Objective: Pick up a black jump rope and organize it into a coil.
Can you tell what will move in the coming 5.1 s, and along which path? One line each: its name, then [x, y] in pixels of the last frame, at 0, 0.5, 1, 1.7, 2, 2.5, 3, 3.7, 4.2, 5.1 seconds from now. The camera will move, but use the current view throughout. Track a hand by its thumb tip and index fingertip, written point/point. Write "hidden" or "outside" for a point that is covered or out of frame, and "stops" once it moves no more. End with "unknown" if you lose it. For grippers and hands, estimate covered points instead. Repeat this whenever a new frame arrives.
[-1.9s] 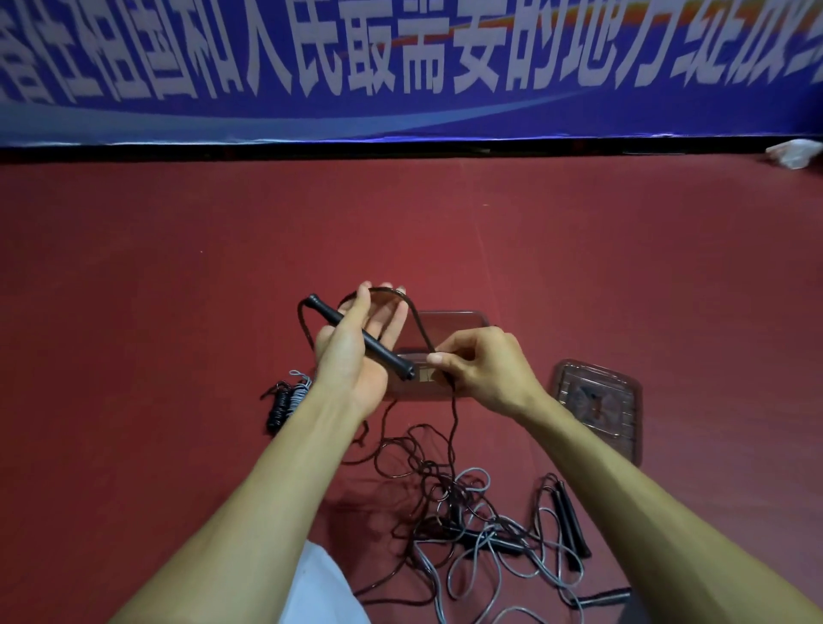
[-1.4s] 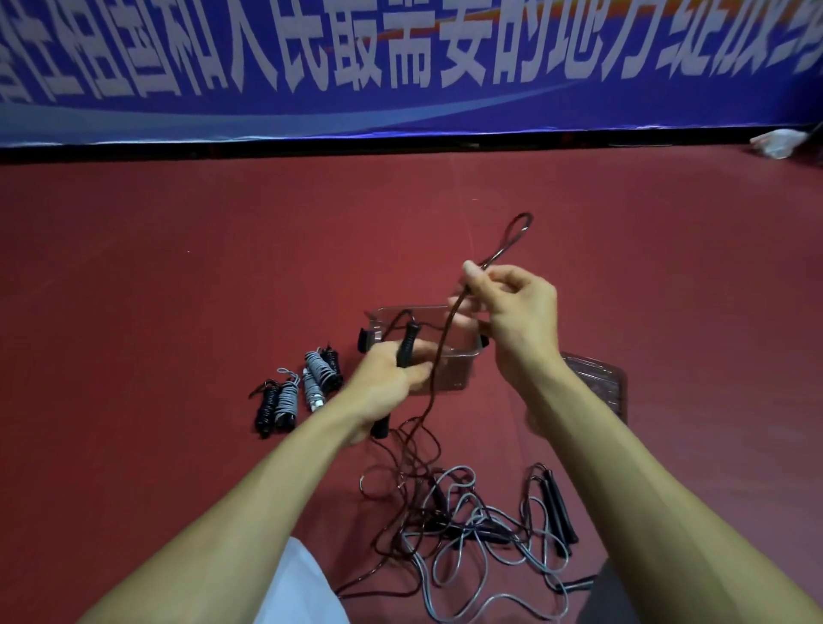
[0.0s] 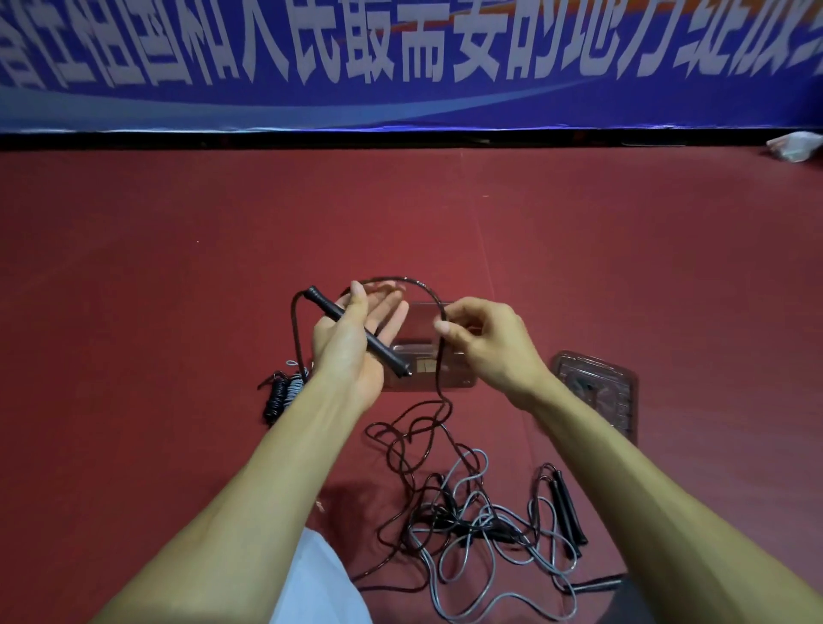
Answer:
black jump rope: [388, 356] [455, 353] [433, 360] [418, 349] [444, 341] [469, 352] [473, 344] [401, 359] [383, 374] [474, 370]
left hand: [362, 285]/[377, 288] [475, 354]/[487, 342] [442, 299]/[449, 304] [436, 319]/[450, 312] [464, 327]/[476, 334] [472, 353]/[472, 365] [493, 343]/[488, 366] [406, 286]/[409, 290] [379, 293]/[390, 291] [508, 389]/[525, 384]
right hand: [436, 323]/[436, 327] [526, 270]/[514, 265] [491, 289]/[477, 318] [459, 299]/[460, 302] [489, 282]/[494, 294] [583, 252]/[578, 274] [543, 252]/[546, 268] [445, 368]/[419, 358] [446, 318]/[448, 314] [568, 262]/[576, 267]

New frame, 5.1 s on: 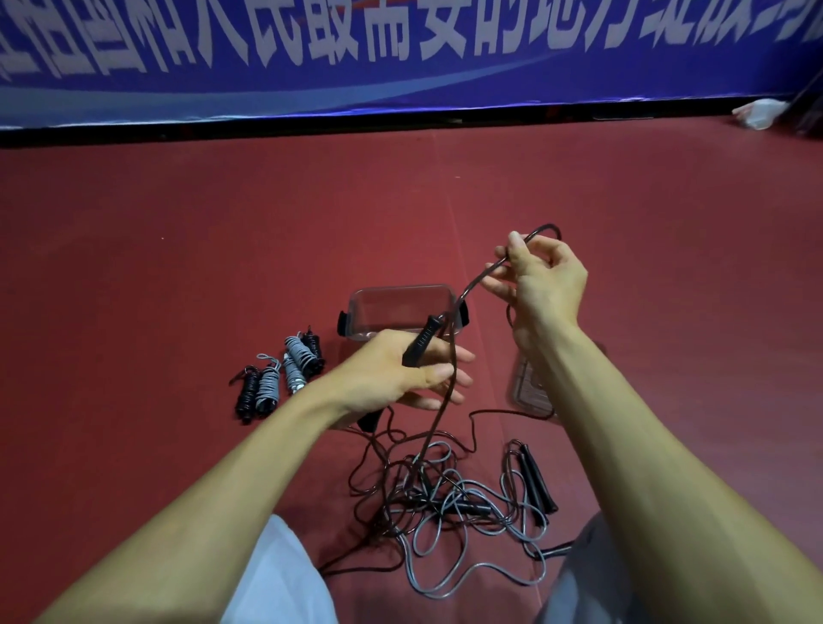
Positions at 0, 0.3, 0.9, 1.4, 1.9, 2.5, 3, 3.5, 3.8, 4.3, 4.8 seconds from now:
black jump rope: [422, 350] [388, 354] [338, 364] [423, 350] [379, 366] [347, 366] [419, 329] [383, 352] [341, 332] [386, 352] [418, 358]
left hand: [453, 367]/[471, 361] [413, 310]/[419, 308] [337, 289]/[339, 284] [428, 356]/[435, 349] [397, 294]/[402, 295] [335, 281]/[353, 278] [441, 329]/[455, 319] [379, 283]/[388, 269] [317, 266]/[311, 256] [381, 311]/[398, 309] [421, 325]/[435, 335]
right hand: [510, 236]/[519, 242] [468, 261]/[461, 264] [413, 329]/[395, 344] [506, 266]/[484, 265] [456, 273]/[441, 310] [424, 314]/[421, 314] [495, 260]/[486, 272] [454, 338]/[424, 326] [415, 365]/[414, 373] [445, 269]/[451, 280] [508, 241]/[509, 252]

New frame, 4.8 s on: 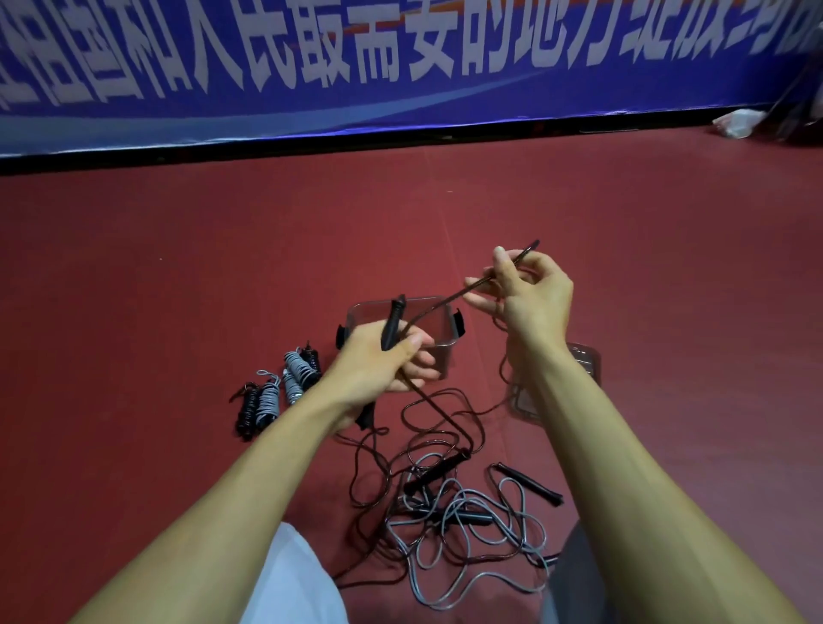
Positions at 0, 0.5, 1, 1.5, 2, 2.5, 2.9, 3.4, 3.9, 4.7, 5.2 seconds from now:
black jump rope: [414, 367] [372, 367] [409, 370] [419, 345] [413, 346] [425, 333] [411, 293] [330, 309] [361, 339] [418, 330] [342, 332]
left hand: [416, 334]/[430, 344] [323, 287]/[348, 284] [376, 309]/[380, 310] [424, 352]/[421, 367] [403, 359]/[398, 350] [433, 353]/[420, 356] [412, 312]/[401, 337] [316, 280]/[326, 298] [359, 342]/[337, 361] [383, 318]/[414, 304] [304, 334]/[326, 343]
right hand: [495, 253]/[497, 263] [418, 349]/[409, 358] [442, 307]/[438, 317] [466, 292]/[464, 305] [419, 301]/[451, 342] [450, 279]/[465, 306] [442, 269]/[453, 318] [394, 370]/[415, 391] [401, 354]/[416, 362] [450, 294]/[445, 299] [391, 375]/[386, 374]

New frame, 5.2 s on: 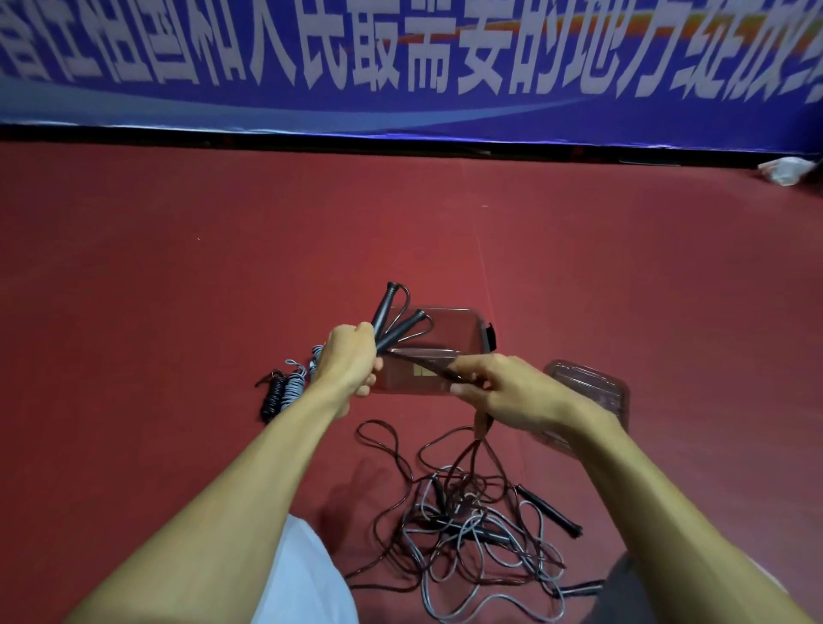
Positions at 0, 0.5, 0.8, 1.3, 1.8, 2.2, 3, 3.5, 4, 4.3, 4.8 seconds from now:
black jump rope: [400, 335] [457, 377] [487, 386] [483, 329] [417, 317] [424, 342] [494, 384] [452, 325] [416, 337] [445, 378] [488, 384]
left hand: [360, 331]/[380, 343] [467, 415]/[417, 397] [481, 417]/[462, 418] [472, 363]/[490, 332] [404, 338]/[401, 323] [403, 365]/[400, 345] [490, 412]/[471, 413] [423, 319]/[433, 299] [410, 334]/[388, 350] [435, 428]/[419, 383] [489, 417]/[469, 419]
right hand: [447, 383]/[439, 382] [476, 346]/[484, 336] [486, 340]/[523, 335] [519, 307]/[508, 324] [465, 381]/[473, 404] [470, 361]/[478, 385] [504, 328]/[516, 315] [470, 359]/[489, 387] [471, 419]/[470, 405] [498, 372]/[490, 381] [499, 352]/[509, 343]

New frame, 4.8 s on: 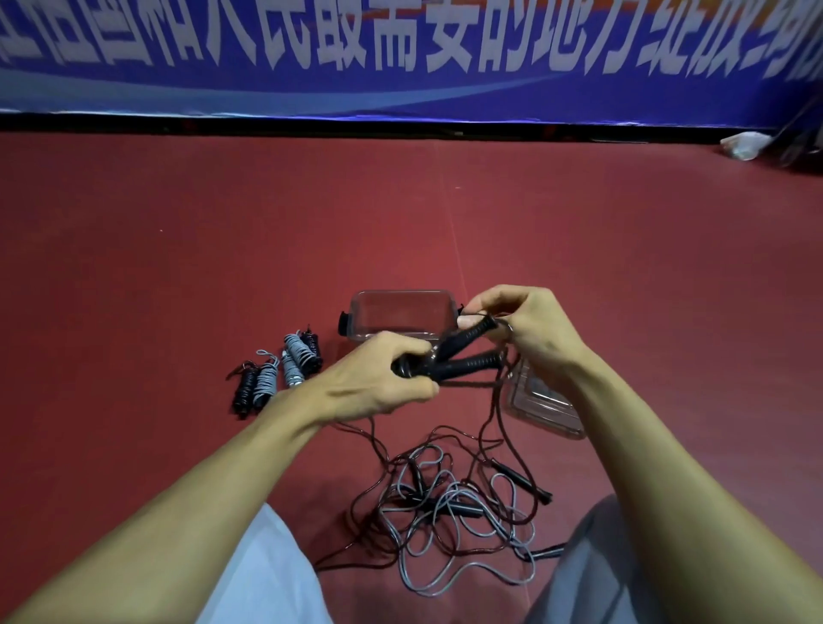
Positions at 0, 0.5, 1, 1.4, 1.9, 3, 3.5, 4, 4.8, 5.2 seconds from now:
black jump rope: [444, 359] [384, 291] [403, 359] [439, 376] [400, 286] [429, 362] [422, 316] [372, 309] [415, 356] [436, 351]
left hand: [442, 390]/[425, 394] [384, 304]/[385, 284] [391, 382]/[396, 354] [454, 411]/[437, 381] [398, 289]/[383, 243] [447, 382]/[417, 365] [423, 325]/[424, 337] [362, 289]/[378, 312] [429, 379]/[410, 353] [455, 369]/[435, 373]
right hand: [455, 327]/[465, 318] [437, 365]/[458, 385] [424, 353]/[425, 347] [437, 327]/[462, 322] [425, 324]/[436, 352] [439, 319]/[442, 317] [452, 300]/[446, 312] [430, 347]/[447, 360] [431, 332]/[431, 325] [448, 322]/[454, 321]

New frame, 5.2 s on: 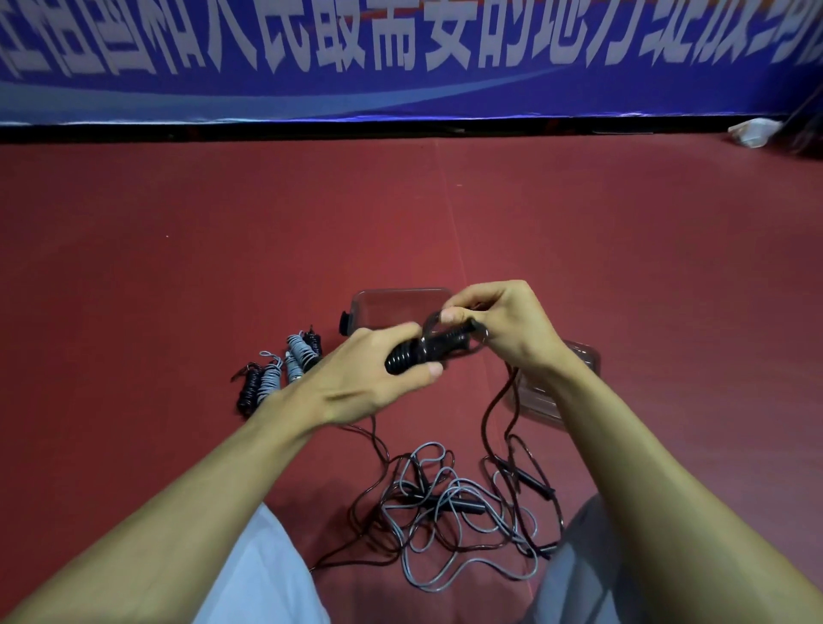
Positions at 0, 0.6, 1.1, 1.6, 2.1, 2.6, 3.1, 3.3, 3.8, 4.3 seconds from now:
black jump rope: [424, 349] [383, 297] [394, 356] [418, 359] [388, 318] [375, 332] [403, 365] [416, 365] [396, 313] [375, 315]
left hand: [442, 366]/[423, 370] [396, 306]/[401, 278] [393, 371]/[390, 345] [443, 366]/[439, 370] [395, 299]/[390, 255] [393, 348]/[370, 324] [412, 381]/[394, 360] [436, 374]/[409, 375] [406, 313]/[415, 275] [393, 322]/[374, 302]
right hand: [437, 320]/[442, 318] [418, 326]/[444, 362] [410, 353]/[408, 348] [416, 329]/[433, 321] [423, 294]/[425, 337] [428, 357]/[422, 366] [409, 343]/[413, 339] [415, 326]/[426, 328] [414, 308]/[415, 339] [422, 340]/[436, 365]

